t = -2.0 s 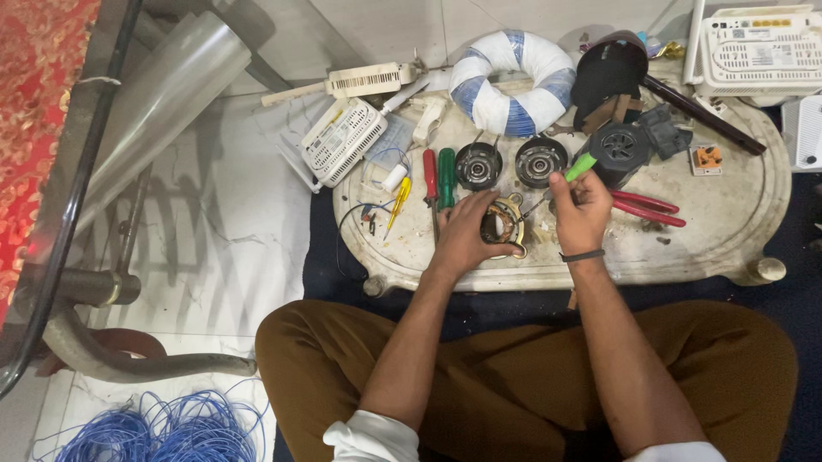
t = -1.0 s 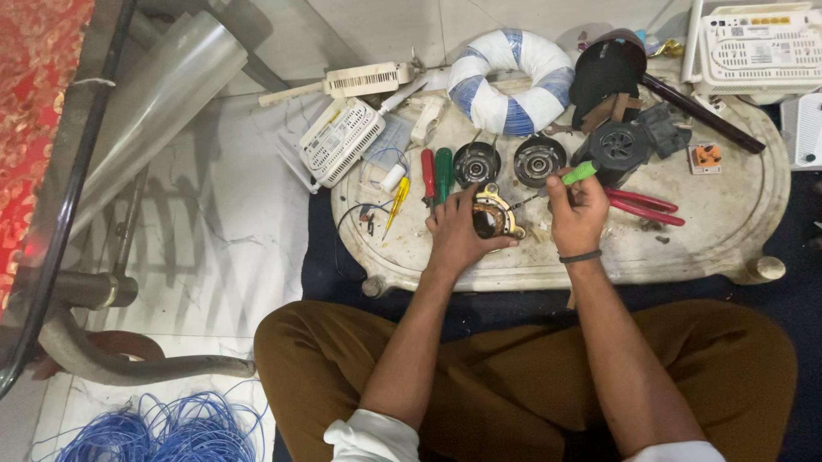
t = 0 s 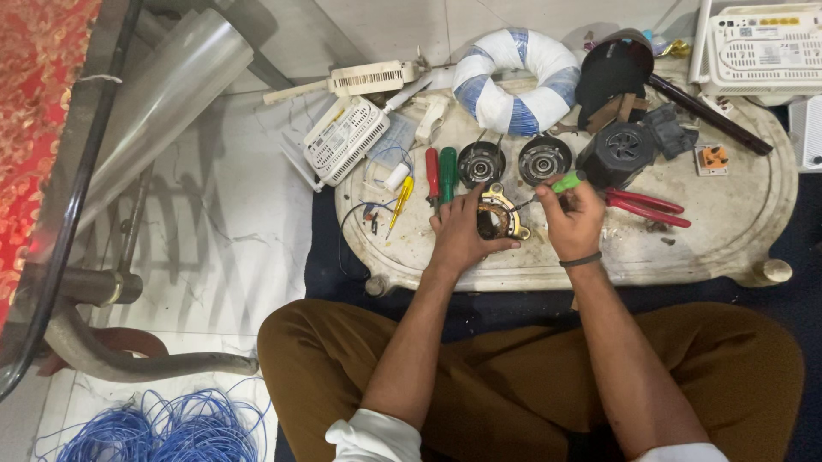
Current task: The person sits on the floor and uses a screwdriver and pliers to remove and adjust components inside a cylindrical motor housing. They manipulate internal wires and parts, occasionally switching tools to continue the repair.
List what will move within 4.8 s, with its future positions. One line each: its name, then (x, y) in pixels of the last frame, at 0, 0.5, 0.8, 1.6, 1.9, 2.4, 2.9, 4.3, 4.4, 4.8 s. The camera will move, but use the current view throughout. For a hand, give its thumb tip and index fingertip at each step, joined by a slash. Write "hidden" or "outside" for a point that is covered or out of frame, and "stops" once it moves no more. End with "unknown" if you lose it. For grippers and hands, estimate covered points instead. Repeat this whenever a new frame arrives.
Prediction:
round motor stator housing with copper windings: (497, 219) (497, 219) (496, 221) (497, 220) (496, 220) (495, 223) (488, 214) (459, 207) stops
screwdriver with light green handle: (550, 191) (542, 194) (517, 210) (530, 198) (565, 173) (583, 169) (583, 170) (528, 208) stops
left hand: (520, 252)/(480, 184) (519, 252)/(482, 185) (519, 253)/(483, 187) (514, 247)/(484, 186) (509, 246)/(485, 187) (506, 250)/(488, 191) (499, 234)/(477, 192) (431, 198)/(457, 188) (433, 199)/(460, 190) (437, 197)/(466, 189)
right hand: (539, 188)/(547, 186) (532, 192)/(541, 190) (504, 218)/(512, 206) (521, 209)/(523, 194) (557, 180)/(562, 161) (587, 166)/(590, 155) (588, 166)/(589, 160) (501, 231)/(501, 198) (498, 225)/(501, 195) (500, 226)/(508, 199)

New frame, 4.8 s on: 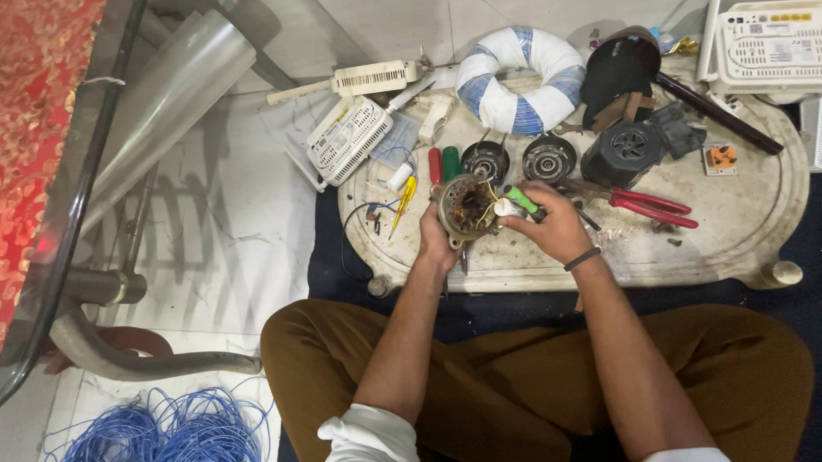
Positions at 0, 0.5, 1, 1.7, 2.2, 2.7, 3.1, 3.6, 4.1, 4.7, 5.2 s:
round motor stator housing with copper windings: (467, 207) (471, 210) (472, 212) (474, 214) (475, 214) (473, 213) (474, 212) (475, 211) (476, 212) (487, 217) (490, 217)
screwdriver with light green handle: (530, 208) (532, 202) (522, 208) (516, 216) (516, 218) (521, 212) (519, 212) (516, 216) (533, 204) (540, 201) (546, 194)
white cylindrical capacitor: (507, 208) (507, 205) (502, 206) (488, 208) (488, 206) (485, 206) (484, 206) (486, 206) (487, 206) (496, 221) (490, 219)
left hand: (439, 195)/(468, 186) (445, 199)/(469, 191) (450, 200)/(474, 193) (454, 203)/(478, 197) (452, 204)/(477, 198) (448, 200)/(476, 194) (445, 197)/(475, 193) (447, 202)/(476, 196) (446, 202)/(475, 192) (462, 206)/(485, 200) (454, 199)/(487, 196)
right hand: (501, 224)/(509, 196) (500, 220)/(509, 189) (497, 221)/(503, 194) (489, 222)/(491, 195) (491, 226)/(492, 191) (495, 221)/(501, 198) (494, 221)/(502, 203) (492, 223)/(506, 204) (503, 213)/(514, 184) (520, 202)/(517, 190) (526, 187)/(529, 203)

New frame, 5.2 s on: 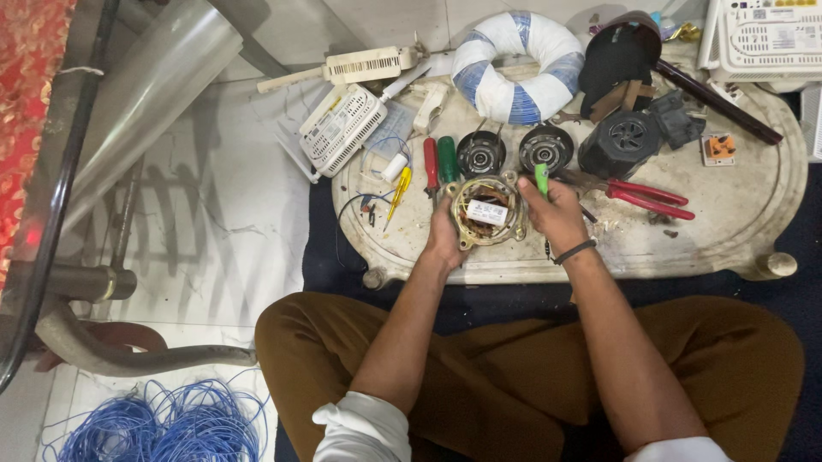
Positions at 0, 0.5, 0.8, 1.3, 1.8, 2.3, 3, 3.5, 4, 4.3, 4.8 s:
round motor stator housing with copper windings: (487, 212) (497, 217) (500, 218) (498, 221) (500, 217) (503, 217) (508, 232) stops
screwdriver with light green handle: (543, 189) (540, 195) (545, 193) (539, 197) (539, 199) (588, 181) (572, 181) (568, 176) stops
white cylindrical capacitor: (487, 213) (501, 217) (504, 215) (498, 226) (495, 206) (499, 210) (500, 223) stops
left hand: (450, 193)/(483, 190) (462, 191)/(493, 192) (467, 190)/(490, 196) (471, 197)/(471, 207) (510, 212)/(489, 173) (516, 224)/(501, 194) (510, 242)/(501, 181) stops
right hand: (523, 181)/(526, 197) (525, 191)/(522, 204) (529, 192)/(529, 203) (523, 197)/(527, 206) (526, 200)/(531, 200) (596, 159)/(565, 161) (559, 167)/(556, 182) (549, 169)/(544, 183) stops

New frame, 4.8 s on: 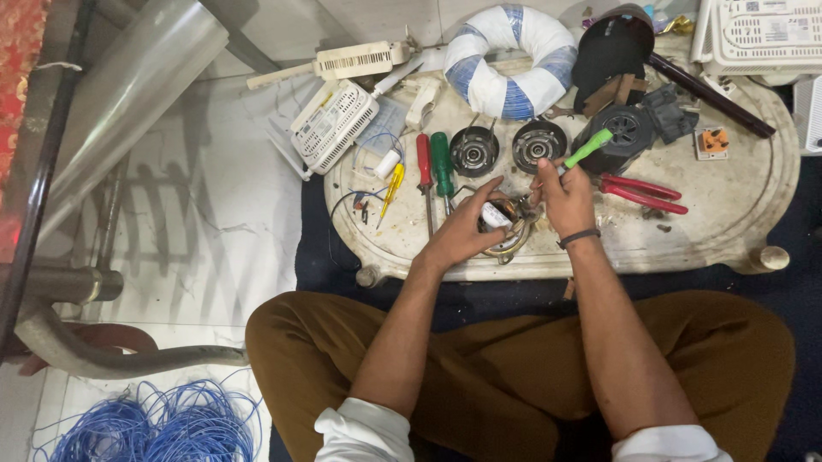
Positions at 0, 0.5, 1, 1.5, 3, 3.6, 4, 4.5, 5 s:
round motor stator housing with copper windings: (502, 225) (501, 225) (502, 224) (502, 225) (470, 190) (469, 197) (474, 207) (468, 218) (471, 218)
screwdriver with light green handle: (565, 166) (564, 166) (560, 168) (573, 165) (572, 171) (533, 182) (533, 179) (524, 195) (523, 192)
left hand: (503, 234)/(501, 177) (505, 234)/(500, 177) (505, 232)/(501, 177) (512, 235)/(509, 183) (442, 184)/(476, 169) (439, 190)/(476, 182) (448, 182)/(474, 182) (449, 190)/(470, 195) (451, 190)/(474, 196)
right hand: (542, 162)/(542, 173) (543, 162)/(541, 175) (539, 164)/(537, 177) (555, 156)/(548, 169) (545, 166)/(539, 167) (509, 190)/(504, 192) (511, 181)/(509, 176) (494, 205)/(505, 208) (496, 203)/(501, 201)

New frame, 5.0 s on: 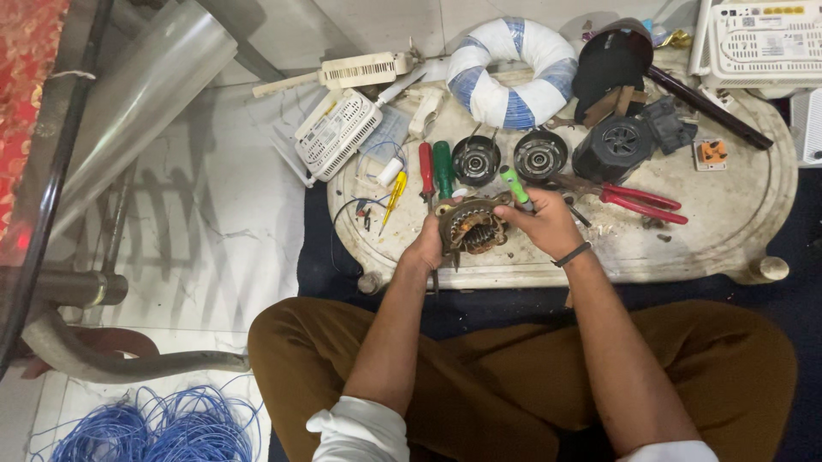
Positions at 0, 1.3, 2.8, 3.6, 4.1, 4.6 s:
round motor stator housing with copper windings: (474, 226) (484, 226) (473, 201) stops
screwdriver with light green handle: (525, 201) (533, 189) (528, 216) (521, 218) (524, 216) (553, 202)
left hand: (454, 198)/(476, 204) (462, 198)/(485, 204) (445, 196)/(477, 190) (447, 195)/(481, 192) (445, 193)/(477, 187) (446, 193)/(474, 186)
right hand: (499, 212)/(503, 210) (508, 195)/(504, 191) (497, 217)/(504, 218) (491, 219)/(498, 213) (496, 220)/(503, 215) (525, 198)/(526, 199)

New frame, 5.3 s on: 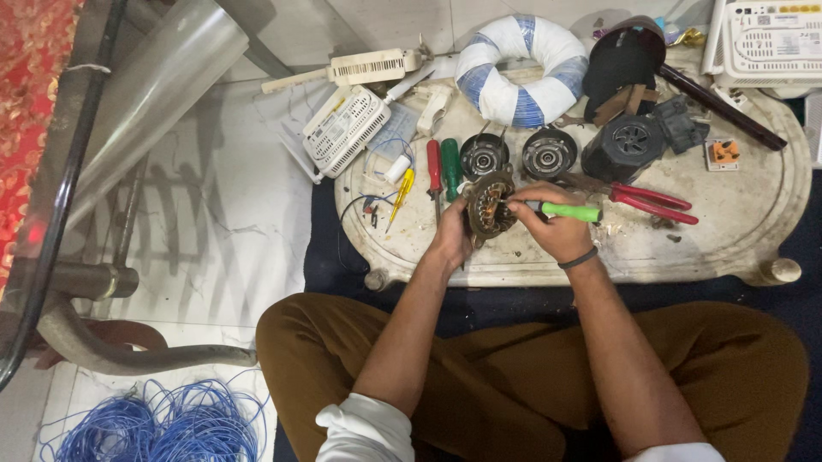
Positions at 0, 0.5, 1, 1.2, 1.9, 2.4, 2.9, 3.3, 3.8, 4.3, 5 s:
round motor stator housing with copper windings: (489, 207) (485, 208) (485, 205) (483, 209) (485, 213) (481, 211) (471, 204) (471, 203) (470, 202) (472, 204) (476, 205)
screwdriver with light green handle: (542, 208) (529, 217) (567, 193) (583, 183) (564, 191) (540, 204) (585, 184) (564, 190) (544, 197) (540, 200) (595, 176)
left hand: (466, 192)/(492, 194) (463, 193)/(487, 190) (458, 193)/(483, 188) (455, 192)/(486, 185) (454, 194)/(487, 189) (454, 191)/(491, 188) (439, 189)/(478, 186) stops
right hand: (510, 206)/(513, 199) (501, 219)/(497, 205) (532, 191)/(535, 184) (550, 181)/(552, 179) (530, 191)/(535, 188) (513, 204)/(514, 182) (550, 182)/(561, 172) (534, 194)/(542, 187) (520, 201)/(527, 196) (516, 203)/(524, 199) (565, 177)/(567, 172)

